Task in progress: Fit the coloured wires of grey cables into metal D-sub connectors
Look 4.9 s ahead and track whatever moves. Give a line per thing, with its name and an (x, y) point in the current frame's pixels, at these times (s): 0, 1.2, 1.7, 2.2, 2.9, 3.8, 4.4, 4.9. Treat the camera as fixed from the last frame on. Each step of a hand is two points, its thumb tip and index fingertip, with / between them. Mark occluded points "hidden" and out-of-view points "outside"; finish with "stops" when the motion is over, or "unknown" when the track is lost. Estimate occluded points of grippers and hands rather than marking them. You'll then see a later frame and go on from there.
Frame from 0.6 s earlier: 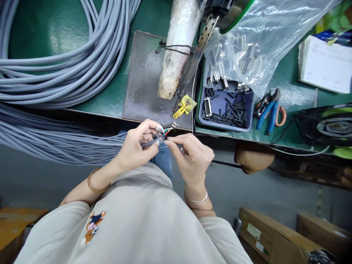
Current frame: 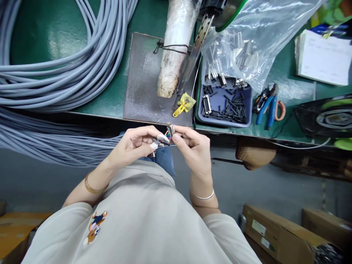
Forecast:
grey cable with D-sub connector: (163, 137) (168, 135) (166, 132) (166, 122) (168, 108) (169, 107) (169, 108) (168, 119)
thin solder wire: hidden (198, 83) (195, 85) (194, 84) hidden hidden hidden (191, 95)
left hand: (161, 147)/(166, 142) (167, 145)/(169, 146) (167, 138)/(166, 140) (168, 126)/(164, 127) (174, 113)/(164, 114) (177, 112)/(163, 114) (177, 114)/(165, 116) (171, 125)/(167, 129)
right hand: (171, 136)/(166, 129) (175, 134)/(169, 126) (184, 131)/(178, 122) (178, 128)/(178, 130) (180, 118)/(183, 121) (178, 115)/(180, 119) (177, 116)/(177, 121) (179, 123)/(179, 126)

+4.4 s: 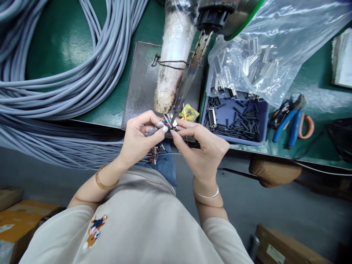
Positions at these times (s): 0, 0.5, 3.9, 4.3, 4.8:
grey cable with D-sub connector: (164, 123) (164, 133) hidden hidden hidden
bundle of grey cables: (96, 82) (96, 82) hidden outside outside
thin solder wire: hidden (187, 112) (213, 143) stops
left hand: (173, 130)/(160, 131) (168, 140)/(163, 143) unknown
right hand: (174, 131)/(173, 137) (176, 138)/(175, 142) (132, 169)/(127, 173) (105, 138)/(108, 110) (51, 98)/(97, 75)

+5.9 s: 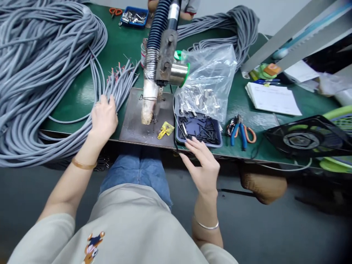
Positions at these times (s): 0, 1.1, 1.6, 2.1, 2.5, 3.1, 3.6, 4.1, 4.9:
bundle of grey cables: (52, 110) (89, 139) stops
grey cable with coloured wires: hidden (36, 108) (165, 158) (130, 145) (142, 149) (151, 159) (150, 152) (152, 153) (148, 149)
thin solder wire: (177, 121) hidden hidden hidden hidden (160, 143) (163, 145) (163, 144) (162, 141)
left hand: (119, 112)/(114, 97) (62, 99)/(54, 94) (173, 158)/(177, 153) (135, 144)/(135, 142) (150, 149)/(147, 149) (157, 159)/(158, 162) (155, 153)/(158, 149) (153, 154)/(157, 154) (153, 151)/(153, 148)

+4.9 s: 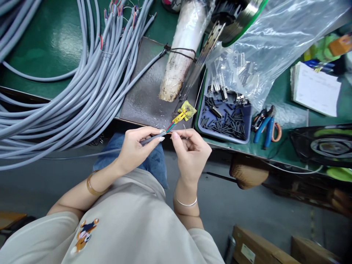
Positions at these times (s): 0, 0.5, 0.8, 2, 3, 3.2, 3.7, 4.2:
grey cable with coloured wires: (157, 136) (158, 139) stops
thin solder wire: (185, 130) (186, 129) (186, 129) (186, 130) (183, 131) (179, 131) stops
left hand: (165, 140)/(164, 135) (164, 140)/(168, 138) (162, 141)/(169, 139) (169, 145)/(167, 145) (171, 145)/(166, 141) (174, 144)/(167, 143) (170, 141)/(164, 143) (171, 143)/(165, 145)
right hand: (173, 133)/(171, 136) (173, 134)/(172, 136) (171, 135)/(173, 138) (173, 141)/(172, 145) (170, 139)/(170, 142) (168, 140)/(167, 143) (169, 139)/(167, 144) (170, 137)/(168, 140)

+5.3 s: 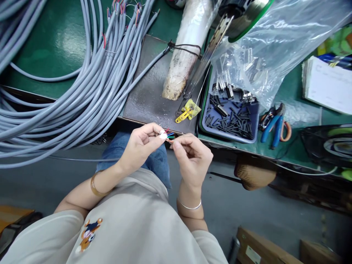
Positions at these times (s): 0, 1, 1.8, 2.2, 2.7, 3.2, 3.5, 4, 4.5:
grey cable with coloured wires: (161, 136) (127, 140) (143, 142) (165, 135) (151, 131) (163, 135) (167, 140) (165, 138) (161, 125)
metal D-sub connector: (221, 111) (221, 111) hidden hidden (250, 128) (207, 138) (178, 138) (176, 134) (187, 121)
thin solder wire: hidden (206, 125) (229, 119) (233, 115) (240, 109) hidden hidden hidden hidden
left hand: (173, 136)/(164, 139) (127, 138)/(125, 142) (152, 145)/(143, 145) (170, 138)/(164, 139) (159, 132)/(151, 131) (170, 137)/(163, 136) (176, 144)/(172, 143) (175, 142)/(167, 140) (170, 126)/(165, 129)
right hand: (172, 142)/(169, 149) (178, 143)/(181, 140) (212, 144)/(213, 148) (223, 109)/(223, 112) (254, 126)/(264, 134) (215, 132)/(220, 139) (185, 132)/(190, 137) (181, 132)/(185, 135) (190, 134)/(194, 132)

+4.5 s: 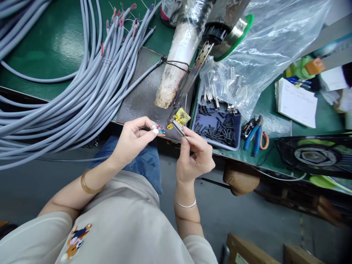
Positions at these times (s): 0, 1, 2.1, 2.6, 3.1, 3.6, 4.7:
metal D-sub connector: (178, 128) (172, 125) (171, 123) (172, 123) (170, 122) (172, 123) (168, 122)
right hand: (180, 140)/(184, 139) (173, 137)/(174, 139) (172, 135)/(173, 139) (172, 132)/(173, 135) (171, 132)/(173, 135) stops

